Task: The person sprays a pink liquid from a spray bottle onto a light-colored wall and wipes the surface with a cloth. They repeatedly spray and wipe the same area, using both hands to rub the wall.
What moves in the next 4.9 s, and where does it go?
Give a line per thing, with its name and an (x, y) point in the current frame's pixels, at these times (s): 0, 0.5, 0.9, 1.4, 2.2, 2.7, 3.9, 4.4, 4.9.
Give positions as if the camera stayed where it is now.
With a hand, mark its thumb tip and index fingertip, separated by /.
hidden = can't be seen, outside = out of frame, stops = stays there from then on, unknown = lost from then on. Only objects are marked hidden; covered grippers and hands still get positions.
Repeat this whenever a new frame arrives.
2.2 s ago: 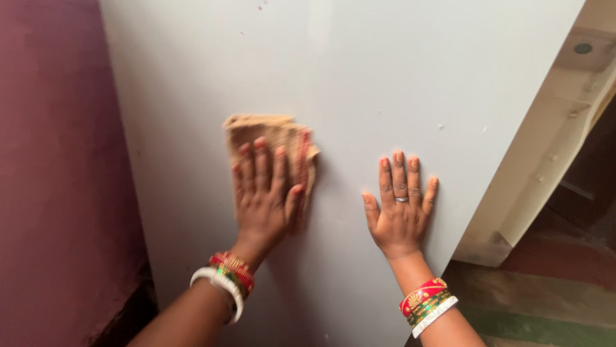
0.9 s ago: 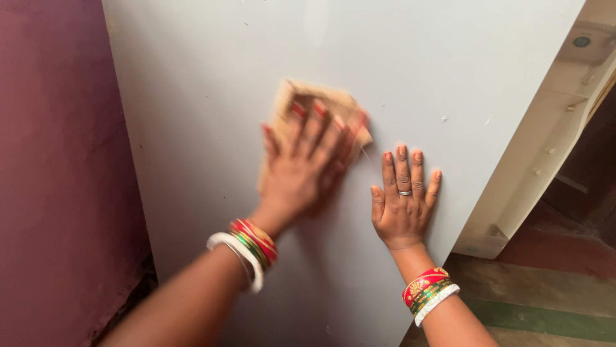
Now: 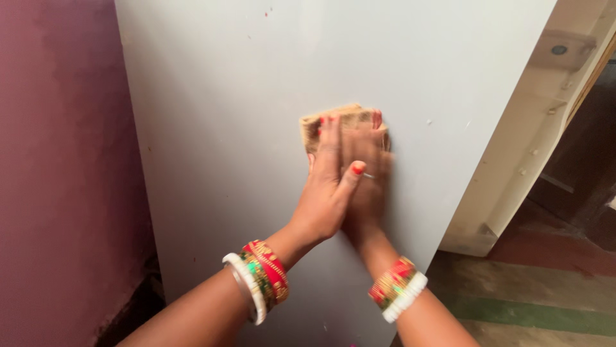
folded tan cloth: (346, 149) (428, 179) (342, 141) (373, 197) (345, 199) (413, 109) outside outside outside
left hand: (365, 166)/(334, 115) (302, 154)/(284, 106) (297, 154)/(278, 108) (304, 159)/(279, 108) (295, 180)/(271, 127) (289, 88)/(259, 24) outside outside outside
right hand: (334, 167)/(352, 134) (399, 177)/(436, 148) (316, 146)/(335, 110) (336, 198)/(360, 169) (312, 203)/(322, 173) (385, 96)/(427, 62) outside outside outside

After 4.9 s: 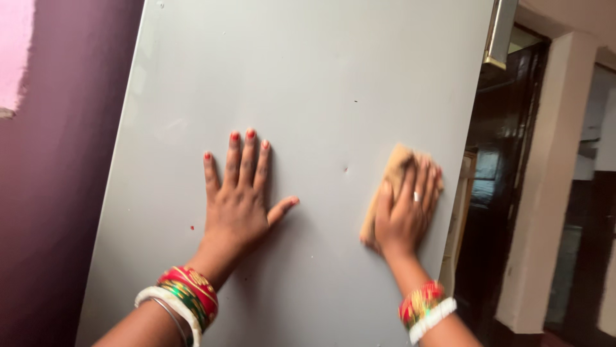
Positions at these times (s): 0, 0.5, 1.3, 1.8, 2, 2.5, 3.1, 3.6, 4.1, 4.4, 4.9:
folded tan cloth: (400, 199) (337, 175) (335, 180) (406, 239) (359, 240) (405, 175) (307, 188) (355, 153) (241, 202) (359, 195) (316, 179)
left hand: (298, 202)/(264, 143) (298, 207)/(264, 146) (296, 206)/(263, 147) (302, 200)/(287, 147) (310, 205)/(285, 145) (310, 203)/(281, 144) (258, 194)/(229, 132) (232, 196)/(193, 129) (233, 162)/(184, 101) (266, 167)/(227, 113) (272, 175)/(228, 115)
right hand: (386, 185)/(414, 159) (313, 167)/(321, 131) (309, 171)/(325, 131) (387, 229)/(412, 204) (330, 231)/(350, 201) (386, 161)/(407, 135) (282, 183)/(292, 144) (339, 139)/(361, 108) (198, 200)/(205, 148) (336, 189)/(348, 151) (284, 169)/(295, 132)

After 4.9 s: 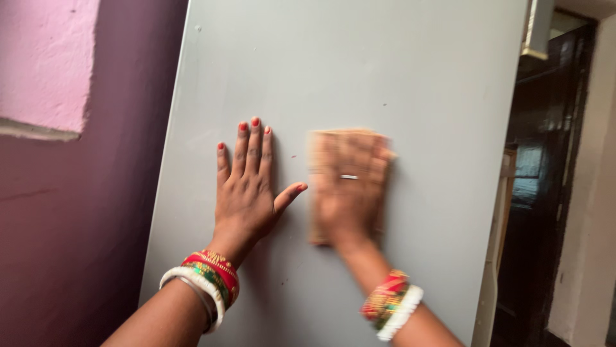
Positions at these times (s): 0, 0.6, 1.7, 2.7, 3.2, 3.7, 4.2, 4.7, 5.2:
folded tan cloth: (348, 185) (435, 185) (442, 191) (331, 271) (446, 306) (306, 330) (431, 338) outside (372, 218)
left hand: (305, 183)/(262, 127) (306, 186)/(264, 131) (290, 202)/(257, 148) (270, 265)/(240, 210) (276, 301)/(240, 255) (277, 306)/(240, 255) (261, 346)/(239, 298) (272, 344)/(248, 288) (302, 223)/(261, 165)
right hand: (316, 176)/(326, 140) (411, 175)/(428, 143) (421, 181)/(442, 149) (301, 273)/(303, 236) (421, 300)/(443, 268) (272, 336)/(280, 297) (402, 335)/(417, 298) outside/(296, 326) (339, 215)/(353, 176)

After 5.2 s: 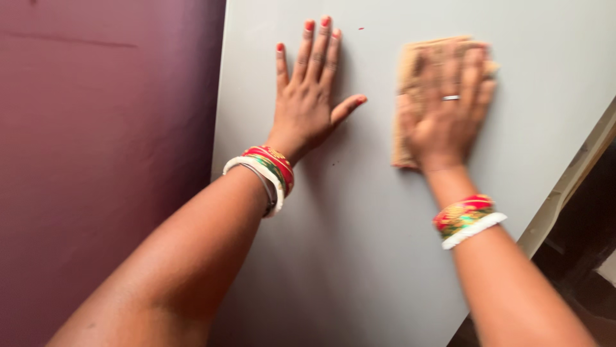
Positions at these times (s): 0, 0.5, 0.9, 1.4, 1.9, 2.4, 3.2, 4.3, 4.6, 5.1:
folded tan cloth: (443, 102) (475, 59) (444, 38) (496, 38) (425, 31) (514, 79) (534, 99) (530, 110) (506, 112) (401, 84)
left hand: (367, 97)/(332, 28) (377, 51)/outside (349, 86)/(334, 28) (349, 86)/(322, 18) (333, 79)/(315, 18) (341, 82)/(316, 17) (350, 90)/(313, 18) (352, 90)/(316, 18) (355, 92)/(316, 18) (350, 91)/(313, 17)
right hand: (406, 96)/(432, 52) (443, 52)/(485, 2) (410, 24)/outside (471, 18)/outside (388, 29)/outside (492, 60)/(540, 23) (511, 79)/(553, 44) (507, 97)/(549, 59) (481, 96)/(531, 63) (368, 92)/(379, 38)

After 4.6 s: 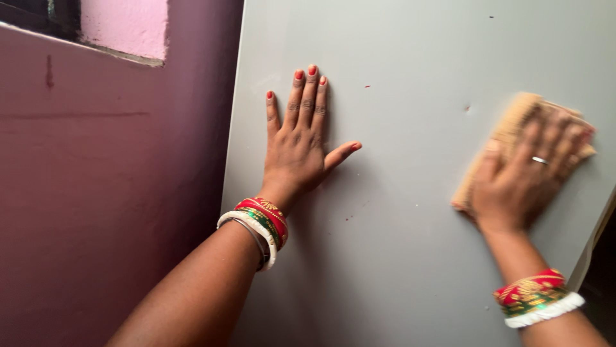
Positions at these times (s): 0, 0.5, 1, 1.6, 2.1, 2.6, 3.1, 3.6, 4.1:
folded tan cloth: (522, 159) (408, 136) (550, 182) (398, 147) (556, 195) (379, 169) (360, 155) (375, 195) (320, 132)
left hand: (361, 145)/(318, 77) (356, 145)/(316, 77) (361, 144)/(318, 77) (354, 141)/(315, 77) (359, 141)/(317, 76) (354, 151)/(319, 82) (411, 156)/(379, 101) (412, 203)/(412, 155) (356, 120)/(322, 74)
right hand: (492, 143)/(540, 110) (374, 143)/(382, 93) (520, 169)/(565, 138) (366, 148)/(378, 102) (528, 185)/(577, 152) (339, 161)/(363, 121) (434, 136)/(449, 91) (444, 136)/(472, 93) (439, 135)/(474, 92)

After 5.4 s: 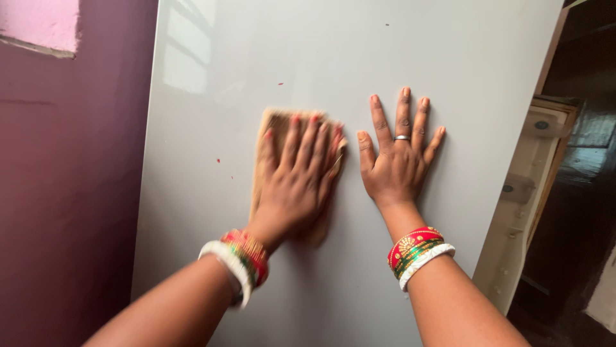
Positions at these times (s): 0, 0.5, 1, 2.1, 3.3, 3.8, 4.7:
folded tan cloth: (298, 173) (229, 155) (294, 138) (264, 119) (200, 156) (307, 162) (445, 189)
left hand: (330, 170)/(321, 126) (262, 146)/(231, 101) (328, 135)/(321, 87) (296, 112)/(278, 63) (231, 144)/(197, 103) (353, 163)/(319, 112) (285, 144)/(259, 92)
right hand: (360, 133)/(374, 97) (359, 135)/(372, 99) (362, 134)/(375, 98) (367, 134)/(375, 99) (363, 136)/(370, 102) (369, 131)/(374, 105) (431, 164)/(456, 147)

